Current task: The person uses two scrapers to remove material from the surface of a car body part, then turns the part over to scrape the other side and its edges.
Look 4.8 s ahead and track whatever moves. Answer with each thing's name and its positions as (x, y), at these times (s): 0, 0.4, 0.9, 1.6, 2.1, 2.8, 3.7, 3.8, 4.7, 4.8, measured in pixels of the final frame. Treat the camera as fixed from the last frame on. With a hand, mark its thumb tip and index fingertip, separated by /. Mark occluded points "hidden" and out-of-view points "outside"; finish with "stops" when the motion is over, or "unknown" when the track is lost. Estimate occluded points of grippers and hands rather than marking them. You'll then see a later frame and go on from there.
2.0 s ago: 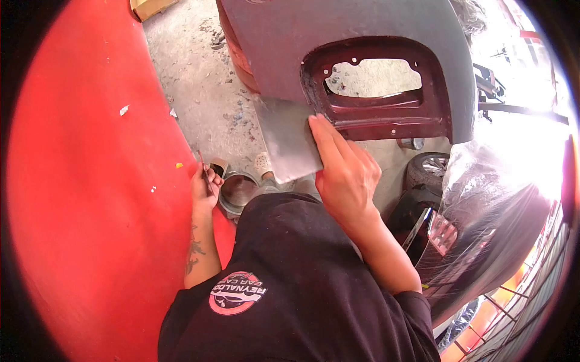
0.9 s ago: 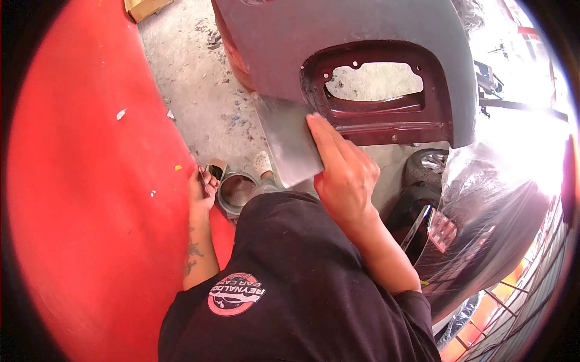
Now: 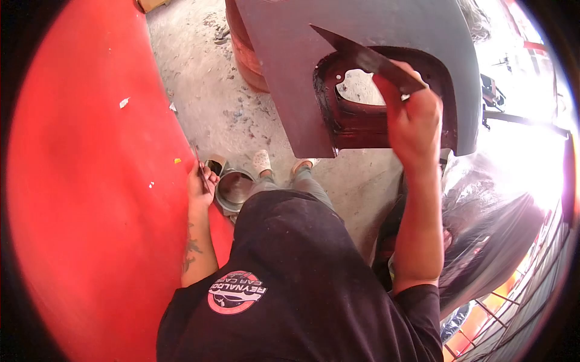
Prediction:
wide dark rectangular scraper: (367, 59) (339, 28) (342, 30) (366, 92) (355, 92) (356, 93) (398, 152) (381, 165) (358, 158) (353, 151)
thin reddish scraper: (203, 173) (204, 177) (203, 179) (206, 182) (207, 179) (212, 175) (212, 172) (212, 173) (205, 186) (205, 186)
left hand: (195, 161)/(201, 166) (197, 168)/(204, 173) (195, 169)/(203, 174) (196, 171)/(203, 176) (199, 169)/(205, 175) (206, 165)/(213, 169) (206, 161)/(212, 168) (206, 163)/(212, 169) (197, 174)/(203, 179) (198, 174)/(204, 179)
right hand: (379, 78)/(379, 64) (364, 53)/(376, 42) (358, 53)/(372, 40) (381, 115)/(397, 79) (371, 114)/(383, 78) (376, 112)/(376, 72) (409, 179)/(415, 155) (391, 187)/(401, 167) (362, 180)/(372, 158) (358, 175)/(370, 151)

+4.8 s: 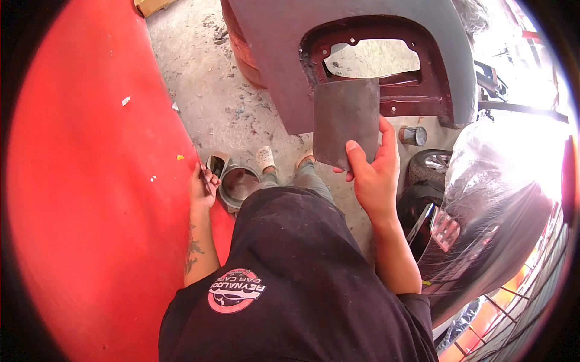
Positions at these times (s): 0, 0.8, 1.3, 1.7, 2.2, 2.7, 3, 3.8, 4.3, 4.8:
wide dark rectangular scraper: (346, 122) (347, 107) (344, 108) (331, 93) (327, 94) (282, 107) (278, 86) (313, 58) (303, 43) (309, 129)
right hand: (352, 145)/(364, 122) (356, 123)/(380, 90) (348, 132)/(386, 92) (337, 119)/(363, 72) (345, 126)/(344, 93) (315, 121)/(288, 101) (309, 101)/(284, 81) (339, 73)/(323, 58) (331, 65)/(323, 46) (357, 125)/(329, 115)

